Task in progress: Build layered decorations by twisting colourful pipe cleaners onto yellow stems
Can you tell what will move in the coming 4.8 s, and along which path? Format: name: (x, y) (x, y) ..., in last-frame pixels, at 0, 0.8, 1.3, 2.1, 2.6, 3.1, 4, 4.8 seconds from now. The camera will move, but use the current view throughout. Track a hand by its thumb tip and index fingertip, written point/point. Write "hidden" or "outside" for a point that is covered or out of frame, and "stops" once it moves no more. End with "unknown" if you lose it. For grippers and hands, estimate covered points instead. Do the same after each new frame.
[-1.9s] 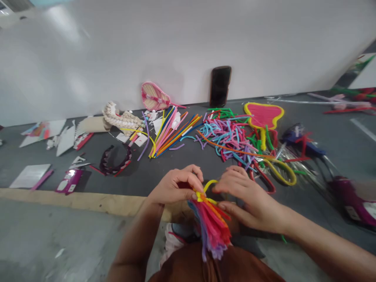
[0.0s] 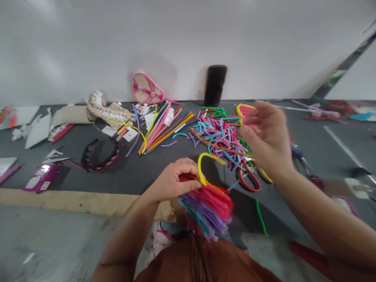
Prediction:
multicoloured layered pipe cleaner decoration: (207, 207) (213, 208) (212, 211) (214, 216) (195, 225) (190, 238) (198, 235) (205, 224)
yellow pipe cleaner: (201, 159) (211, 182) (212, 185) (239, 209) (203, 206) (198, 206) (196, 201) (194, 200)
left hand: (204, 185)/(202, 184) (207, 184)/(208, 186) (209, 188)/(209, 187) (211, 196)/(213, 191) (186, 198)/(189, 195) (183, 206)/(174, 207) (189, 206)/(188, 203) (204, 194)/(197, 194)
right hand: (237, 132)/(242, 122) (217, 176)/(214, 184) (216, 177)/(215, 183) (209, 186)/(207, 183) (216, 239)/(211, 241) (218, 203)/(207, 206) (209, 200)/(202, 202) (193, 195)/(200, 199)

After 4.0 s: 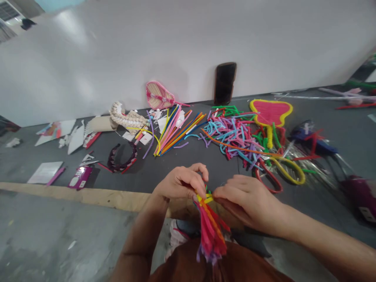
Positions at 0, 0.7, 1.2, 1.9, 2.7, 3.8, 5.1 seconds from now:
multicoloured layered pipe cleaner decoration: (211, 231) (218, 222) (220, 225) (219, 223) (222, 208) (219, 208) (217, 217)
yellow pipe cleaner: (208, 199) (204, 196) (196, 190) (219, 172) (220, 181) (217, 183) (217, 179)
left hand: (201, 203)/(200, 201) (216, 193)/(209, 192) (214, 191)/(213, 191) (211, 198)/(210, 197) (216, 183)/(222, 180) (220, 188)/(220, 186) (211, 196)/(207, 194)
right hand: (221, 198)/(215, 200) (205, 193)/(212, 197) (180, 147)/(192, 156) (239, 138)/(242, 144) (232, 175)/(228, 182) (222, 179)/(224, 183) (218, 179)/(218, 183)

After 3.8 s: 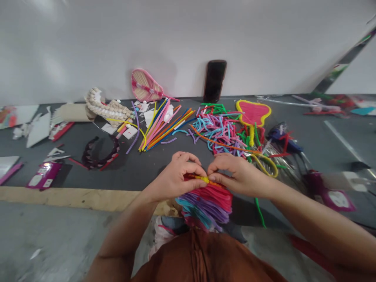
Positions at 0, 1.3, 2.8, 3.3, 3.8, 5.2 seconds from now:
multicoloured layered pipe cleaner decoration: (206, 204) (203, 213) (195, 205) (201, 197) (200, 200) (199, 200)
yellow pipe cleaner: (204, 179) (205, 175) (205, 171) (189, 206) hidden (204, 157)
left hand: (207, 184)/(206, 182) (198, 192)/(194, 190) (200, 179)/(203, 177) (202, 178)/(204, 174) (201, 178)/(205, 175) (196, 175)/(200, 172)
right hand: (209, 175)/(211, 179) (206, 175)/(205, 179) (203, 198)/(202, 199) (189, 255)/(184, 261) unknown

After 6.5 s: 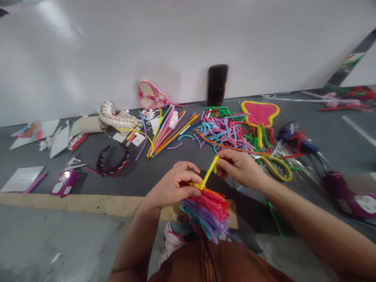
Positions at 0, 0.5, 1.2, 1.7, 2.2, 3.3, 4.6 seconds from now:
multicoloured layered pipe cleaner decoration: (207, 213) (207, 214) (208, 215) (204, 211) (200, 208) (205, 212) (206, 209)
yellow pipe cleaner: (210, 171) (208, 175) (206, 177) (205, 173) (201, 188) (209, 167) (208, 178)
left hand: (203, 193)/(202, 190) (202, 194)/(201, 191) (202, 194)/(202, 191) (199, 184)/(204, 183) (203, 185)/(206, 173) (207, 189)/(208, 184) (202, 190)/(205, 187)
right hand: (213, 163)/(216, 169) (207, 178)/(213, 180) (205, 186)/(209, 189) (208, 193)/(213, 192) (202, 219)/(199, 218) (216, 139)/(218, 144) (209, 174)/(215, 174)

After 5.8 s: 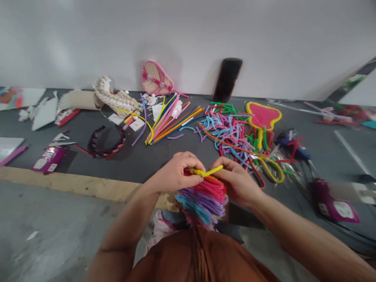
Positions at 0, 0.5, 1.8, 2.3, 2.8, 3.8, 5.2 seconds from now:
multicoloured layered pipe cleaner decoration: (203, 200) (204, 201) (201, 200) (202, 201) (198, 202) (195, 197) (199, 199)
yellow pipe cleaner: (212, 171) (210, 169) (212, 170) (208, 172) (208, 168) (192, 191) (218, 157)
left hand: (201, 179)/(204, 176) (204, 180)/(205, 175) (200, 178)/(201, 176) (199, 179)/(202, 175) (198, 176)/(204, 174) (203, 175)/(210, 169) (199, 175)/(203, 177)
right hand: (211, 171)/(214, 170) (211, 170)/(214, 172) (211, 169)/(219, 171) (208, 175)/(208, 175) (207, 181)/(209, 180) (195, 221)/(186, 222) (217, 178)/(208, 176)

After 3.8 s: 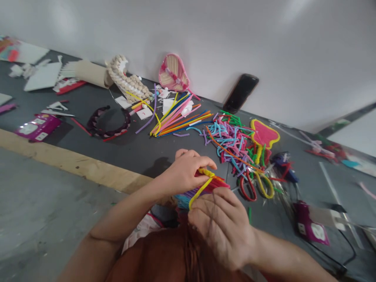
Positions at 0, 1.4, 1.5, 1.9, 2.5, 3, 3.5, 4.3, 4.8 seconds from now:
multicoloured layered pipe cleaner decoration: (195, 196) (200, 199) (201, 201) (197, 202) (201, 203) (200, 205) (200, 204) (199, 203) (196, 200)
yellow pipe cleaner: (201, 189) (231, 161) (206, 172) (208, 176) (212, 177) (215, 174) (217, 179) (209, 178) (214, 172)
left hand: (207, 177)/(214, 172) (204, 175)/(206, 178) (204, 177)/(208, 178) (206, 179)/(209, 182) (205, 187)/(204, 186) (202, 186)/(201, 184) (205, 187)/(203, 184) (204, 183)/(205, 180) (205, 178)/(206, 177)
right hand: (203, 218)/(192, 218) (225, 181)/(218, 177) (222, 179)/(215, 179) (216, 182)/(217, 189) (223, 173)/(220, 177) (219, 171)/(220, 175) (218, 177)/(225, 177) (211, 180)/(212, 183) (214, 184)/(215, 183)

